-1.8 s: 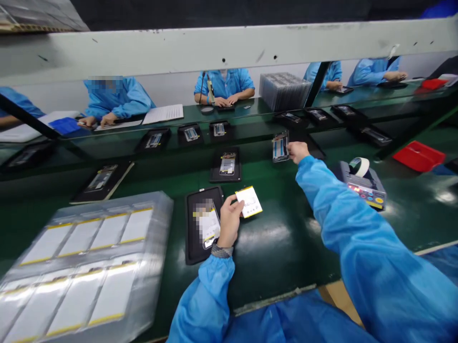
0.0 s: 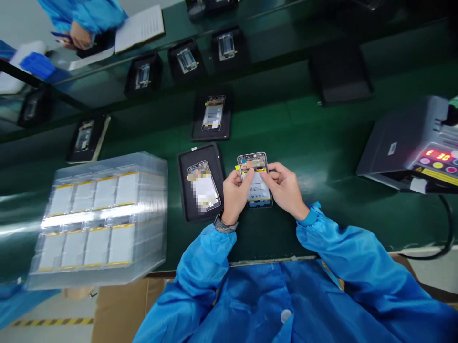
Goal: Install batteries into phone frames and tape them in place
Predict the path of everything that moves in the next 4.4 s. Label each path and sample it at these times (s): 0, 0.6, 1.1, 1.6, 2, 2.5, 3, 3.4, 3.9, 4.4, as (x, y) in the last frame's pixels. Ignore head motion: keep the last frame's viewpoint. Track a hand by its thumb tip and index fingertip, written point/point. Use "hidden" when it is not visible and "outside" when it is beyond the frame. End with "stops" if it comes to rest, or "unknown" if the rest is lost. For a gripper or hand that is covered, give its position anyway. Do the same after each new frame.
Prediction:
white battery with yellow edges: (256, 186) (254, 188) (256, 190) (258, 188) (266, 188) (268, 190) (267, 188) (266, 188) (264, 186) (262, 184)
open phone frame: (255, 179) (254, 182) (257, 184) (259, 182) (266, 183) (268, 186) (267, 185) (266, 185) (264, 183) (261, 181)
small piece of white tape: (419, 186) (419, 186) (419, 186) (419, 186) (419, 186) (419, 186) (419, 186) (417, 185) (376, 192) (270, 200)
left hand: (254, 171)/(250, 177) (256, 172)/(250, 178) (258, 175)/(252, 181) (259, 174)/(254, 179) (268, 181)/(261, 175) (271, 184)/(263, 177) (270, 184)/(262, 178) (270, 183)/(262, 178) (266, 180)/(260, 177) (263, 178)/(256, 175)
right hand: (261, 173)/(262, 172) (259, 175)/(263, 179) (260, 175)/(269, 184) (262, 171)/(274, 182) (268, 167)/(284, 178) (387, 192)/(382, 198) (421, 183)/(418, 195) (420, 186)/(423, 193) (375, 196)/(378, 199) (271, 199)/(277, 204)

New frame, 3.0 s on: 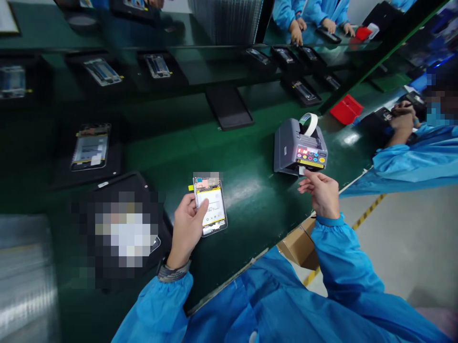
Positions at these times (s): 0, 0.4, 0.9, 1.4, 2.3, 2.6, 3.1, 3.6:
white battery with yellow edges: (211, 206) (210, 206) (208, 205) (206, 203) (201, 203) (203, 202) (195, 202) (192, 197)
open phone frame: (210, 203) (210, 203) (207, 201) (204, 200) (200, 200) (202, 199) (194, 198) (191, 195)
small piece of white tape: (302, 171) (302, 172) (286, 183) (216, 217) (214, 215) (213, 214) (207, 214) (203, 209)
left hand: (212, 200)/(205, 197) (212, 200)/(205, 197) (208, 198)/(202, 196) (204, 197)/(198, 196) (199, 196)/(193, 196) (200, 197)/(194, 196) (193, 197)/(186, 194) (191, 195)/(182, 191)
right hand: (303, 170)/(305, 178) (304, 172)/(306, 176) (286, 186)/(289, 186) (217, 214)/(225, 217) (214, 214)/(224, 215) (210, 218)/(217, 204) (200, 214)/(207, 213) (197, 212)/(201, 209)

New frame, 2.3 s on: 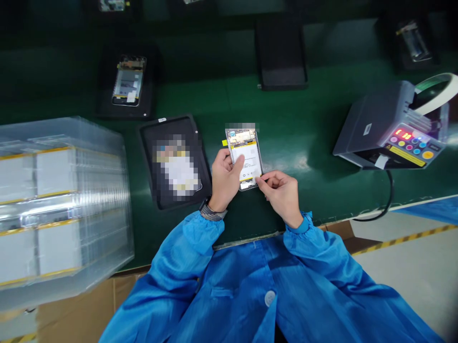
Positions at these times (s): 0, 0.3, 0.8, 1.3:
white battery with yellow edges: (245, 162) (248, 162) (242, 159) (238, 153)
open phone frame: (245, 158) (247, 158) (242, 154) (238, 151)
small piece of white tape: (255, 178) (256, 177) (251, 175) (247, 169)
left hand: (247, 154)/(238, 153) (248, 155)/(239, 153) (243, 153)/(234, 148) (241, 150)/(230, 144)
right hand: (256, 178)/(263, 181) (252, 180)/(259, 169) (245, 172)/(249, 174) (239, 170)/(242, 168)

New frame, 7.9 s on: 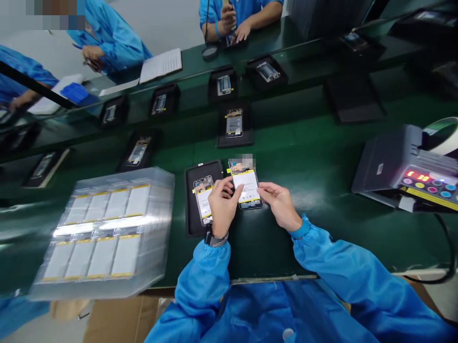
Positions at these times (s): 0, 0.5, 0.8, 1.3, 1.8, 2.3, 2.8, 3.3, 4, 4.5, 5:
white battery with yellow edges: (245, 187) (247, 189) (250, 195) (253, 200) (253, 201) stops
open phone frame: (245, 183) (247, 185) (249, 190) (253, 195) (253, 196) (253, 196) (253, 197) stops
left hand: (242, 186)/(234, 179) (247, 187)/(242, 187) (246, 183)/(245, 191) (252, 186)/(252, 190) (253, 188)/(253, 190) (254, 187)/(254, 189) (254, 186)/(254, 193) (255, 187)/(254, 189) (255, 189)/(253, 195) (256, 189)/(255, 191) (256, 190)/(253, 198)
right hand: (256, 190)/(256, 187) (257, 189)/(258, 186) (254, 193)/(258, 191) (256, 188)/(258, 191) (257, 188)/(261, 194) (258, 188)/(264, 197) (261, 188)/(263, 196) (258, 190)/(263, 196) (259, 191)/(270, 201) (260, 191)/(264, 198) (260, 193)/(268, 202)

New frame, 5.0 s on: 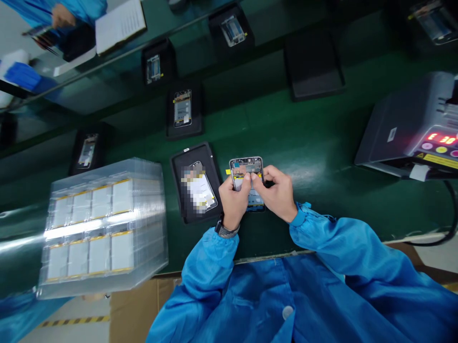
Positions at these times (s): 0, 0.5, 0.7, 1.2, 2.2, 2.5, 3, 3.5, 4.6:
white battery with yellow edges: (248, 189) (249, 190) (249, 193) (251, 188) (251, 188) (249, 188) (247, 188) (248, 184) (255, 179)
open phone frame: (248, 184) (248, 185) (248, 187) (250, 183) (251, 185) (252, 185) (244, 183) (247, 180) (254, 175)
small piece of white tape: (419, 172) (419, 172) (419, 172) (419, 172) (419, 172) (419, 172) (419, 172) (419, 172) (271, 191)
left hand: (249, 173)/(247, 182) (246, 172)/(250, 178) (245, 171)/(249, 183) (249, 174)/(250, 177) (252, 186)/(249, 186) (252, 188)/(251, 184) (241, 172)/(243, 179) (241, 168)/(245, 169) (262, 183)/(252, 168)
right hand: (254, 176)/(263, 185) (256, 178)/(258, 184) (255, 182)/(256, 187) (256, 178)/(260, 185) (257, 187)/(258, 183) (258, 189)/(257, 185) (267, 185)/(262, 177) (439, 174)/(432, 185) (273, 194)/(278, 196)

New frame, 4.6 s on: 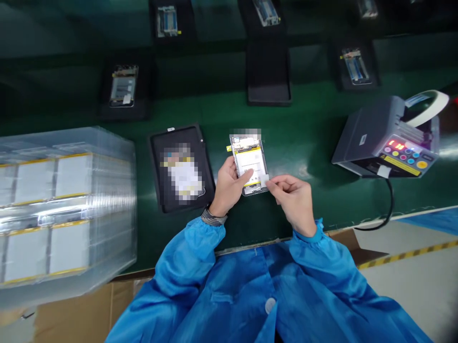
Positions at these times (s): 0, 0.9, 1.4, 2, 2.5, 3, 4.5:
white battery with yellow edges: (250, 167) (248, 166) (249, 166) (248, 166) (248, 166) (248, 167) (277, 125)
open phone frame: (249, 163) (247, 162) (248, 162) (247, 163) (247, 162) (247, 162) (277, 122)
small piece of white tape: (264, 180) (259, 179) (259, 179) (259, 179) (259, 179) (257, 183) (279, 141)
left hand: (257, 171)/(246, 157) (256, 169)/(245, 156) (256, 169)/(244, 156) (255, 169)/(244, 157) (255, 169)/(244, 156) (255, 171)/(244, 154) (281, 127)/(272, 112)
right hand: (267, 182)/(269, 185) (262, 182)/(265, 186) (262, 181)/(265, 186) (260, 180)/(264, 186) (259, 184)/(268, 173) (254, 179)/(254, 183) (280, 138)/(278, 141)

